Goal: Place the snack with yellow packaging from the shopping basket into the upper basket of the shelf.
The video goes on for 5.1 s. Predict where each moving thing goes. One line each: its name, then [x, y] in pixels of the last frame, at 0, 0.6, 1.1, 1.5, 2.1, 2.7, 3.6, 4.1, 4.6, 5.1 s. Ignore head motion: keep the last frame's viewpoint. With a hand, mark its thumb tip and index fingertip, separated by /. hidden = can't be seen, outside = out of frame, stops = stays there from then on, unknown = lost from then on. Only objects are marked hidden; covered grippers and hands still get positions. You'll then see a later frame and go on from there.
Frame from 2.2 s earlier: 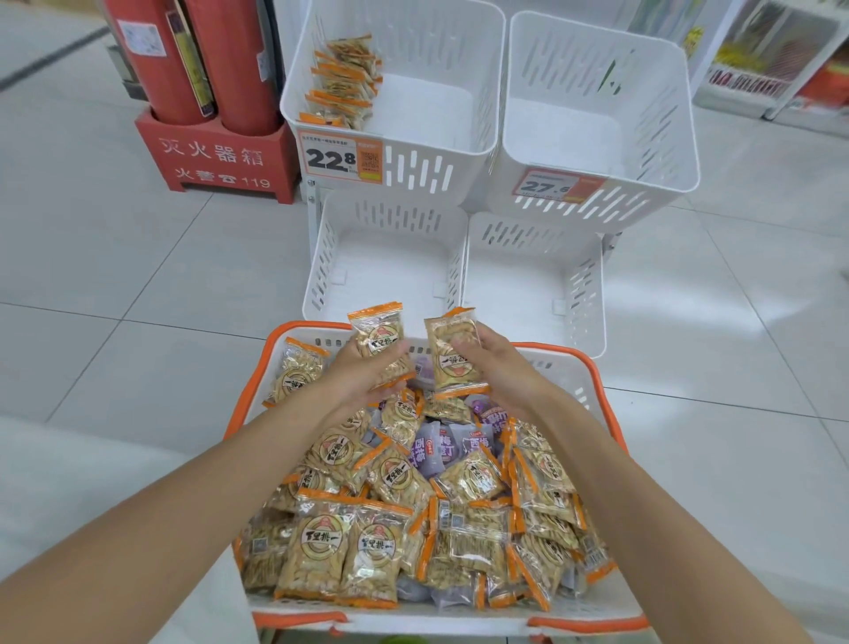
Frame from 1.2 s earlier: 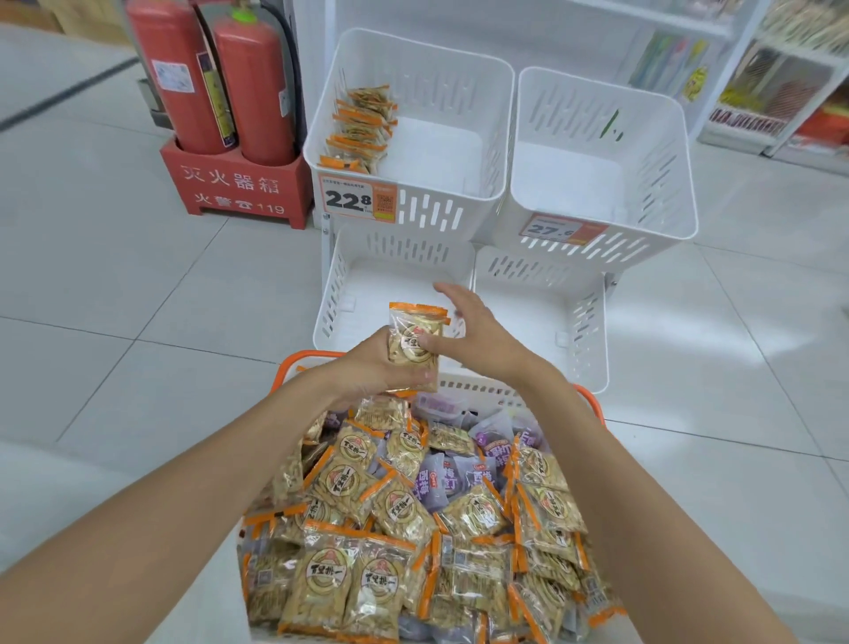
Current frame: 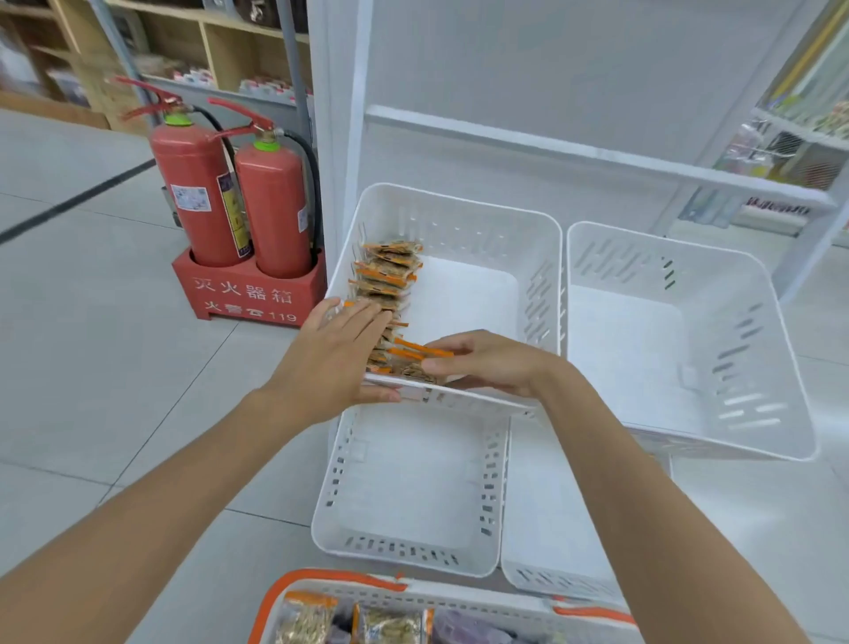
bunch of yellow snack packets: hidden hidden hidden hidden outside [365, 622] [319, 609] [306, 624] [404, 613] [466, 408]
left hand: [401, 393]/[374, 327] [410, 400]/[389, 307] [437, 559]/[419, 499] outside/[388, 632] outside outside/[349, 598] [337, 636]/[332, 608] outside/[317, 614] outside/[418, 594] [477, 454]/[452, 385]
right hand: [423, 369]/[413, 364] [421, 359]/[419, 334] [487, 543]/[478, 517] outside outside outside outside/[394, 637] outside [415, 592]/[422, 559] [475, 428]/[461, 395]

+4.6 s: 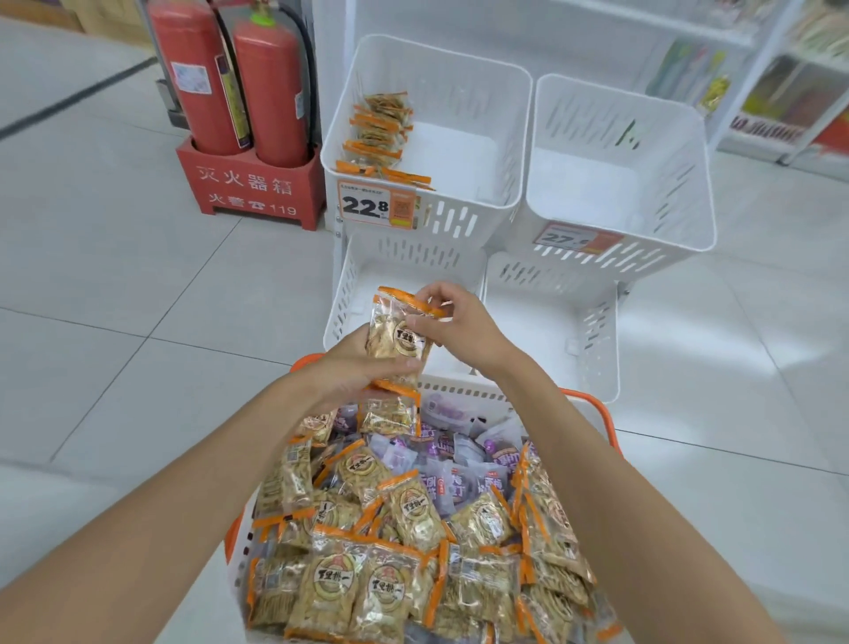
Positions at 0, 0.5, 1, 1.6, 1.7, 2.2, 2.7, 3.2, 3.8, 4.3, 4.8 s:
bunch of yellow snack packets: [399, 337] [444, 181] [411, 175] [406, 172] [407, 175] [412, 168] stops
bunch of yellow snack packets: hidden hidden hidden hidden hidden hidden hidden [463, 418] [418, 427] [432, 436] [382, 408]
left hand: [420, 364]/[409, 336] [452, 213]/[435, 179] [400, 203]/[368, 149] [402, 199]/[369, 139] [402, 200]/[368, 139] [428, 229]/[417, 170] [448, 417]/[437, 378] [481, 434]/[450, 431] [442, 434]/[400, 398] [454, 451]/[438, 410] [386, 410]/[360, 378]
right hand: [407, 321]/[412, 305] [449, 183]/[441, 169] [412, 180]/[413, 168] [408, 185]/[411, 168] [407, 183]/[418, 162] [450, 198]/[453, 176] [535, 462]/[525, 440] [475, 423]/[487, 424] [494, 514]/[481, 494] [444, 408]/[434, 404] [423, 511]/[421, 479]

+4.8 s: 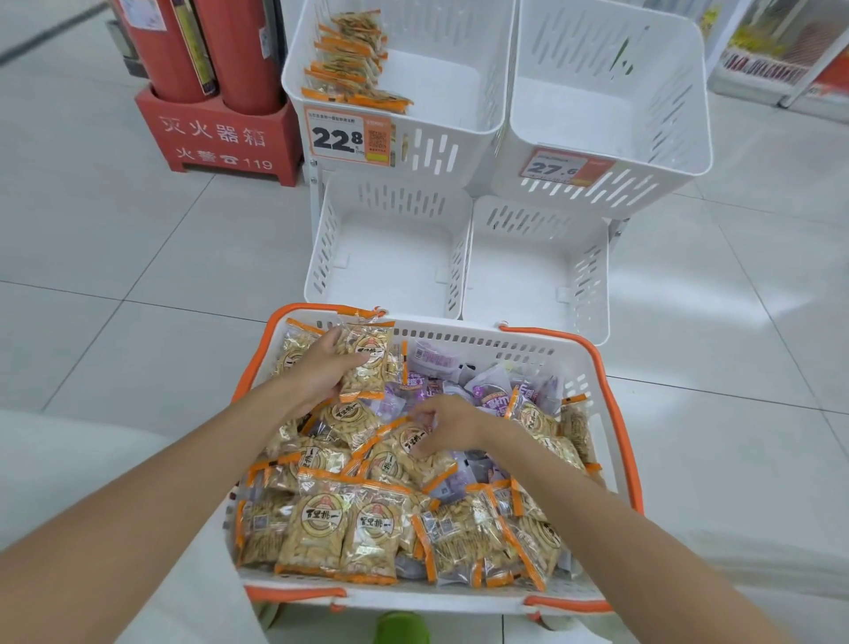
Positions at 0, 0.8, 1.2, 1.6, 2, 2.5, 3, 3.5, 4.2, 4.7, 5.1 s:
bunch of yellow snack packets: [365, 356] [411, 309] [419, 171] [448, 16] [388, 73] [389, 83] [390, 67] stops
bunch of yellow snack packets: hidden hidden hidden hidden hidden hidden hidden hidden [337, 365] [327, 344] [348, 348]
left hand: [369, 357]/[341, 328] [416, 309]/[386, 287] [413, 231]/[431, 181] [384, 87]/[358, 7] [374, 85]/[347, 27] [377, 80]/[348, 37] [396, 107]/[388, 80] [336, 338]/[326, 316] [355, 371]/[315, 335] [349, 328]/[323, 344] [359, 350]/[341, 331]
right hand: [410, 455]/[409, 426] [412, 318]/[418, 288] [407, 197]/[396, 158] [438, 46]/[453, 7] [383, 86]/[394, 63] [382, 98]/[391, 60] [408, 104]/[417, 68] [363, 415]/[367, 403] [383, 459]/[381, 428] [403, 346]/[412, 334] [380, 375]/[382, 355]

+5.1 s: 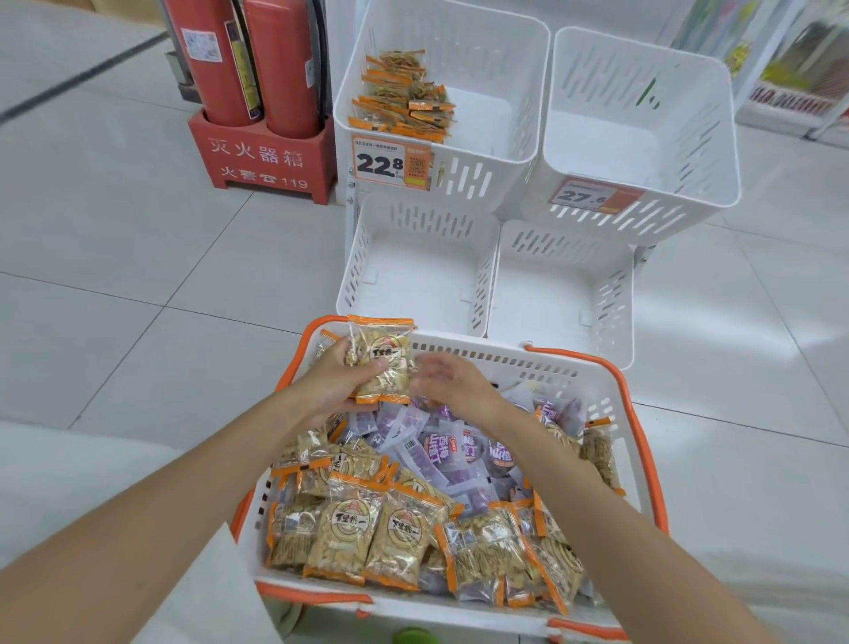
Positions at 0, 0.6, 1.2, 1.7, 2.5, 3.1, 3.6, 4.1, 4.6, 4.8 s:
bunch of yellow snack packets: [379, 360] [365, 366] [415, 292] [448, 111] [436, 69] [431, 69] [433, 65] stops
left hand: [390, 362]/[372, 343] [382, 361]/[346, 336] [445, 325]/[407, 290] [471, 153]/[435, 115] [403, 81]/[386, 63] [406, 78]/[381, 65] [404, 82]/[389, 60] [418, 90]/[413, 72] [368, 346]/[360, 325] [347, 364]/[340, 341]
right hand: [409, 387]/[411, 368] [421, 419]/[434, 407] [423, 285]/[437, 247] [448, 126]/[444, 128] [428, 70]/[436, 63] [431, 81]/[437, 74] [426, 78]/[443, 62] [446, 105]/[459, 79] [430, 380]/[426, 355] [399, 402]/[402, 367]

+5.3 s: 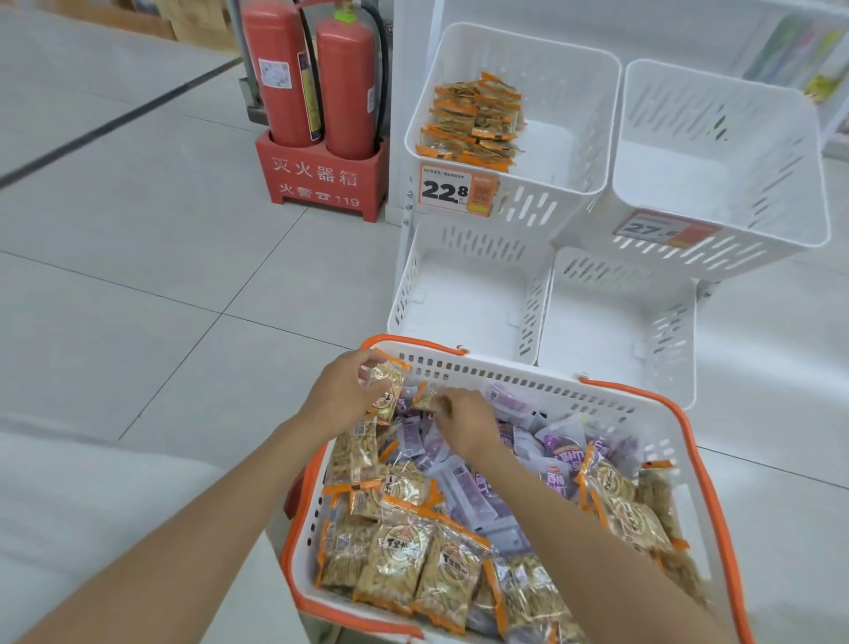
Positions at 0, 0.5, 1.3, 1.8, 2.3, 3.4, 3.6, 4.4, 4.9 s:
bunch of yellow snack packets: [430, 400] [400, 364] [360, 350] [414, 358] [366, 370] [528, 189] [557, 131] [525, 185] [537, 173]
left hand: [387, 379]/[386, 358] [392, 359]/[390, 355] [354, 336]/[355, 333] [404, 386]/[397, 358] [382, 367]/[378, 356] [526, 241]/[529, 178] [550, 180]/[540, 124] [509, 157]/[500, 155] [513, 160]/[505, 144]
right hand: [438, 413]/[441, 412] [414, 342]/[402, 363] [440, 336]/[443, 330] [426, 352]/[437, 323] [395, 484]/[392, 471] [536, 197]/[529, 149] [574, 134]/[571, 117] [517, 185]/[517, 186] [538, 165]/[537, 151]

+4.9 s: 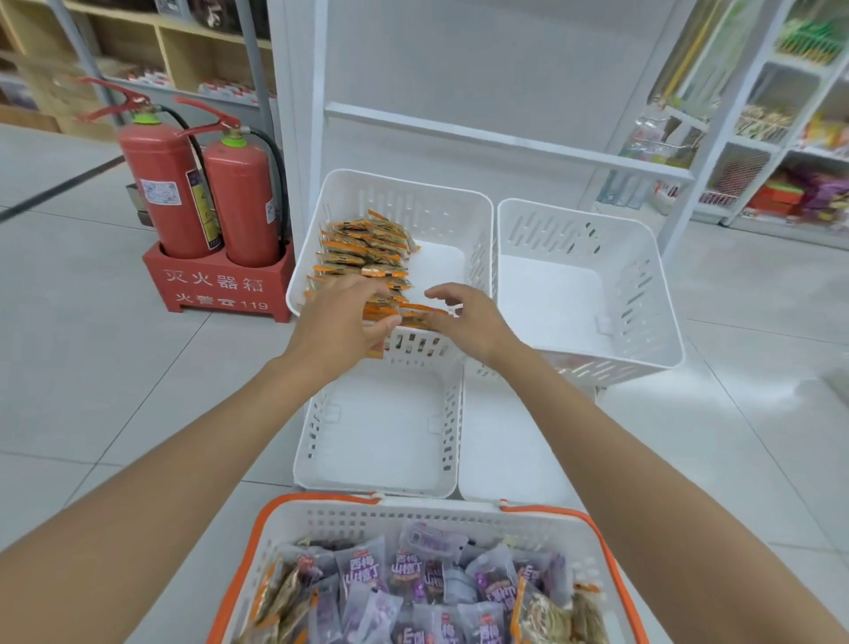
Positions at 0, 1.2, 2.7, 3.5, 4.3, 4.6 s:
bunch of yellow snack packets: hidden [515, 591] [444, 593] [437, 540] [405, 367] [435, 281]
left hand: [398, 317]/[390, 297] [505, 629]/[477, 552] [444, 619]/[423, 604] [439, 565]/[419, 522] [427, 423]/[423, 382] [438, 331]/[424, 264]
right hand: [426, 312]/[424, 295] [518, 577]/[535, 596] outside [457, 554]/[470, 527] [406, 366]/[413, 305] [437, 287]/[438, 274]

